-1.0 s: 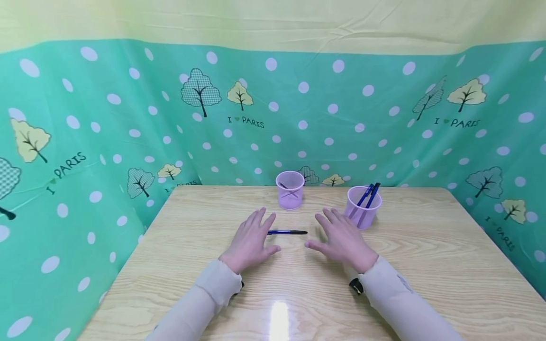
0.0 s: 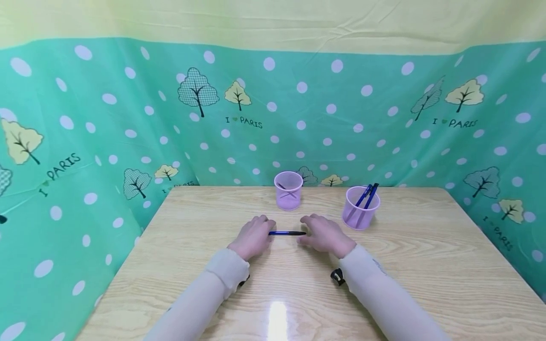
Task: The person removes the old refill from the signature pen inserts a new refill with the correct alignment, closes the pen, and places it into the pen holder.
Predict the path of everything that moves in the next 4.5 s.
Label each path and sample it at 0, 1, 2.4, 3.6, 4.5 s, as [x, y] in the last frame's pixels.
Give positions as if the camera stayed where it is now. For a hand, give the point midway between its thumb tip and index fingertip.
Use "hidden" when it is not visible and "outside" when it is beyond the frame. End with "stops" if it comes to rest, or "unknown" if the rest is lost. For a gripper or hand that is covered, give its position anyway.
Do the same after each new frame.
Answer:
left hand: [269, 235] [267, 236] [269, 238] [276, 238] [280, 241]

